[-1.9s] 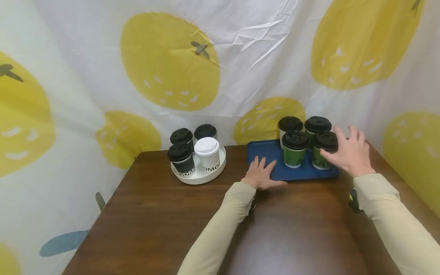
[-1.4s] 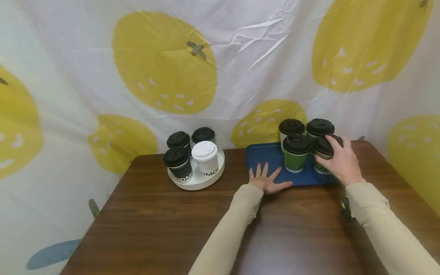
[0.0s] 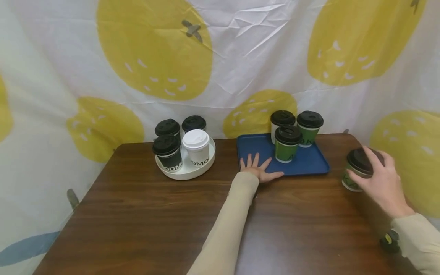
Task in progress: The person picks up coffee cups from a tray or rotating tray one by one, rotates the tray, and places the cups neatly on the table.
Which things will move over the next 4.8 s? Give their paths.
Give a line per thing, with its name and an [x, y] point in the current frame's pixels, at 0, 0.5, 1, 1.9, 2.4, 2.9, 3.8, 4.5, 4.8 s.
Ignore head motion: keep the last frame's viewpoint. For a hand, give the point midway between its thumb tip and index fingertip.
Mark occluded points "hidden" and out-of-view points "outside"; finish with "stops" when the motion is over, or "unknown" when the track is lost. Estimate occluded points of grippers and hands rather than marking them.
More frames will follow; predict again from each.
green coffee cup with black lid: [360, 169] [366, 170] [370, 170] [375, 173] stops
green coffee cup with black lid: [287, 144] [287, 144] [287, 144] [287, 144] [287, 144] [285, 145] [286, 145] [289, 147] [294, 149]
right hand: [344, 157] [349, 158] [354, 158] [341, 156] [273, 134] [270, 135] [270, 135] [274, 137] [278, 138]

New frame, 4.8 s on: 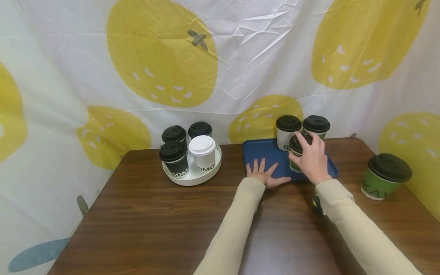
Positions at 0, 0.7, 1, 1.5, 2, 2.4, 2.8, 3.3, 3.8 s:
green coffee cup with black lid: [300, 154] [336, 171] [338, 176] [341, 175] [342, 176] [345, 176] [345, 176] [353, 174] [353, 174]
right hand: [284, 142] [316, 157] [318, 162] [321, 162] [323, 163] [325, 163] [327, 163] [297, 157] [292, 131]

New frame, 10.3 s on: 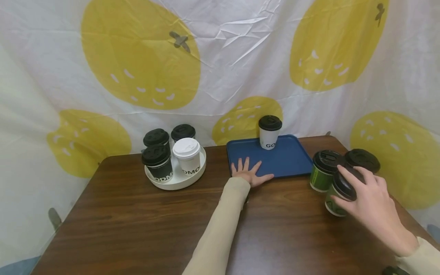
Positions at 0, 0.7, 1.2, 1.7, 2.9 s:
green coffee cup with black lid: [344, 192] [379, 200] [381, 199] stops
right hand: [323, 178] [355, 182] [358, 179] [360, 179] [259, 133]

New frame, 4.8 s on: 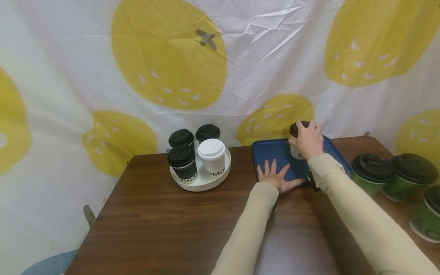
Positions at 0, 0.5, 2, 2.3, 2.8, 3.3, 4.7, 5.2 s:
white coffee cup with black lid: [300, 141] [304, 149] [318, 168] [329, 179] [359, 202] [393, 216] [413, 243] [413, 243]
right hand: [284, 130] [287, 136] [299, 153] [307, 165] [332, 183] [358, 191] [308, 190] [219, 157]

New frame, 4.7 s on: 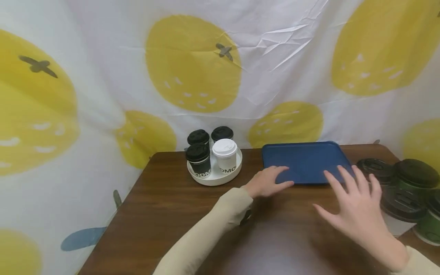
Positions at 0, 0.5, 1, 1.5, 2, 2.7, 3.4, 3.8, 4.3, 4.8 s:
white coffee cup with white lid: [225, 156] [225, 156] [225, 156] [224, 155] [228, 153] [242, 152] [271, 167] [293, 171] [319, 178] [330, 178]
left hand: [281, 174] [191, 180] [193, 167] stops
right hand: [309, 184] [231, 154] [219, 148] [217, 150] [221, 149] [240, 153] [268, 165] [288, 169] [312, 172] [321, 173]

